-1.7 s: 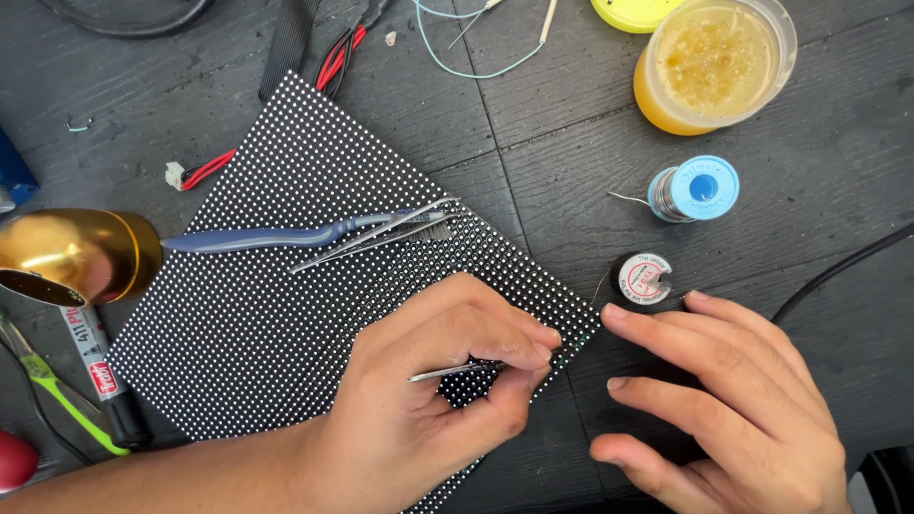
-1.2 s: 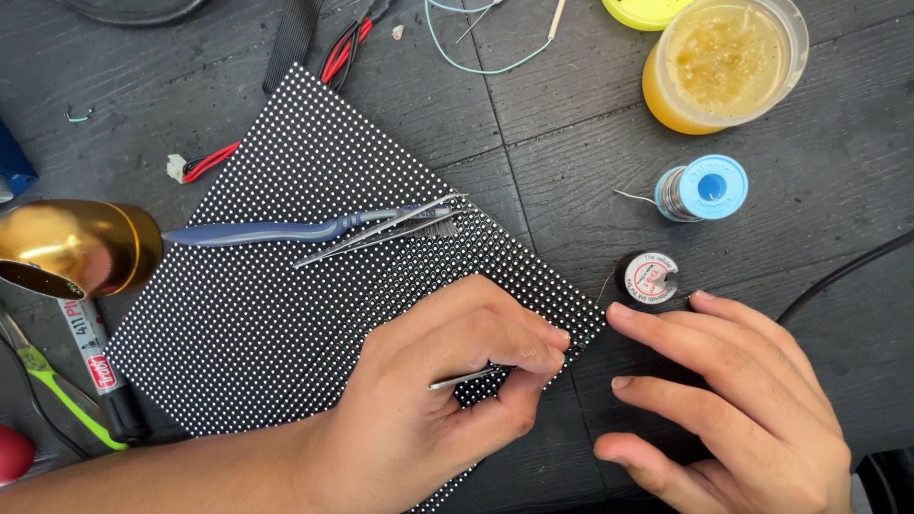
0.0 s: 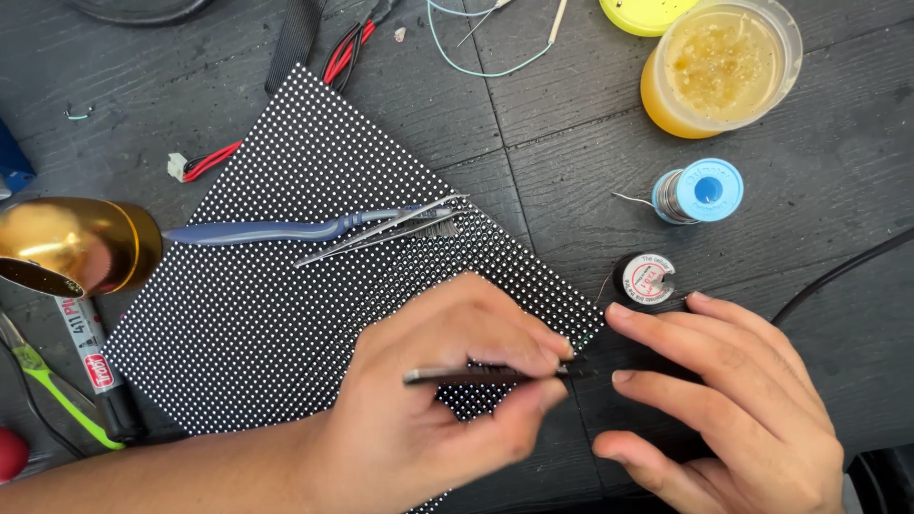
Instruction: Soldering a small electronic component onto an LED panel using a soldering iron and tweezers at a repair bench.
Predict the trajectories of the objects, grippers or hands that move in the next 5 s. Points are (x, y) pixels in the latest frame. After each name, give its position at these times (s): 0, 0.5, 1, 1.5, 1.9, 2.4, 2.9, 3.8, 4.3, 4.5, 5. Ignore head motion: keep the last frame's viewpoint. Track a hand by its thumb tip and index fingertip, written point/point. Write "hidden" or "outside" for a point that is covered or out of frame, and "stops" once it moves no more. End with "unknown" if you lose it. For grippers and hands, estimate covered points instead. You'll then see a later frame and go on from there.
black tweezers: (493, 376) (535, 493) (461, 383) (461, 374) (457, 371) (459, 374) (459, 371) (460, 376) stops
left hand: (557, 396)/(549, 366) (572, 503)/(567, 466) (517, 369)/(506, 365) (508, 372)/(499, 361) (506, 363)/(493, 363) (514, 366)/(496, 364) (513, 365)/(495, 361) (516, 367)/(490, 367) stops
right hand: (600, 452)/(623, 377) (617, 439)/(614, 428) (595, 447)/(619, 434) (622, 407)/(606, 401) (646, 393)/(606, 406) (631, 407)/(604, 404) (615, 406)/(606, 402) (602, 418)/(606, 403) stops

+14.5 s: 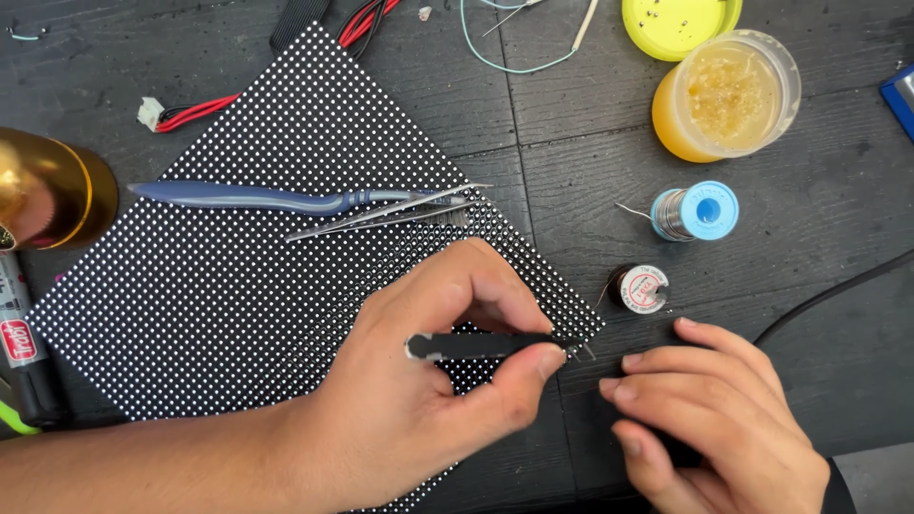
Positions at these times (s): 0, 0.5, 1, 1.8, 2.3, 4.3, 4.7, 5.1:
black tweezers: (493, 346) (499, 314) (566, 339) (508, 341) (475, 343) stops
small copper wire spool with white label: (641, 288) (641, 288) (694, 334) (668, 485) (700, 462) (714, 512) (715, 470) (686, 471)
left hand: (552, 353)/(533, 332) (531, 329)/(562, 345) (558, 470)/(540, 375) outside outside outside outside (503, 498)/outside
right hand: (624, 418)/(622, 395) (642, 402)/(688, 322) (714, 427)/(739, 417) outside outside outside outside outside

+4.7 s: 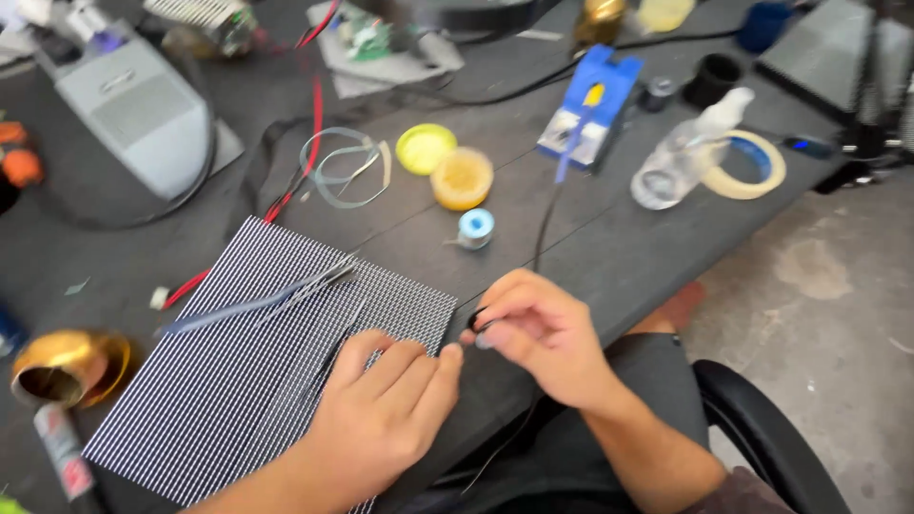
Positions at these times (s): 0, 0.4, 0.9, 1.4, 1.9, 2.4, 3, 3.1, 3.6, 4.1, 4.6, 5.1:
small copper wire spool with white label: (480, 327) (450, 339) (367, 308) (383, 268) (391, 261) (404, 296) (401, 316) (393, 311) (406, 308) (413, 295) (412, 305) (413, 312)
left hand: (452, 363)/(452, 360) (359, 360)/(359, 379) (363, 332)/(380, 324) (380, 298)/(388, 309) (402, 318)/(395, 325) (363, 409)/(332, 410) (382, 420)/(356, 420) (383, 424)/(357, 424) (389, 328)/(374, 345) (409, 310)/(399, 322) (413, 340)/(408, 345) (422, 342)/(410, 349)
right hand: (487, 333)/(483, 323) (464, 337)/(453, 335) (394, 317)/(375, 315) (401, 274)/(391, 268) (408, 255)/(396, 256) (392, 294)/(400, 306) (379, 322)/(368, 313) (384, 313)/(368, 310) (410, 324)/(396, 309) (420, 320)/(402, 298) (428, 331)/(404, 304) (431, 343)/(410, 309)

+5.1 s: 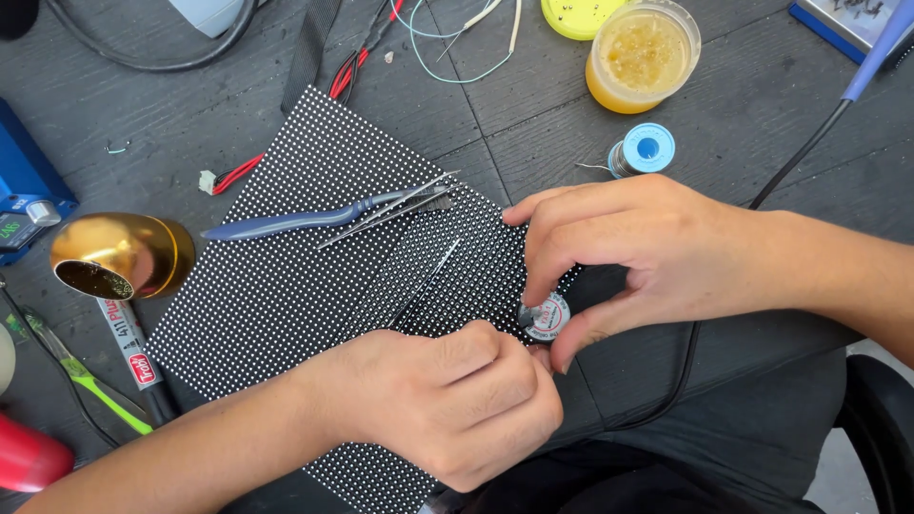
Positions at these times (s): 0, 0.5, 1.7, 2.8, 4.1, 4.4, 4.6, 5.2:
small copper wire spool with white label: (544, 316) (543, 302) (542, 301) (532, 295) stops
blue and yellow soldering iron: (885, 37) (885, 37) (885, 37) (885, 37) (640, 371) (579, 454) (510, 422) (476, 441)
blue solder wire spool: (643, 151) (643, 151) (643, 151) (643, 151) (643, 151) (643, 151) (643, 151) (666, 226)
left hand: (556, 383)/(527, 370) (566, 383)/(531, 384) (510, 298)/(468, 332) (533, 319)/(438, 365) unknown
right hand: (563, 368)/(539, 306) (565, 352)/(538, 287) (543, 351)/(528, 304) (620, 242)/(590, 188) unknown

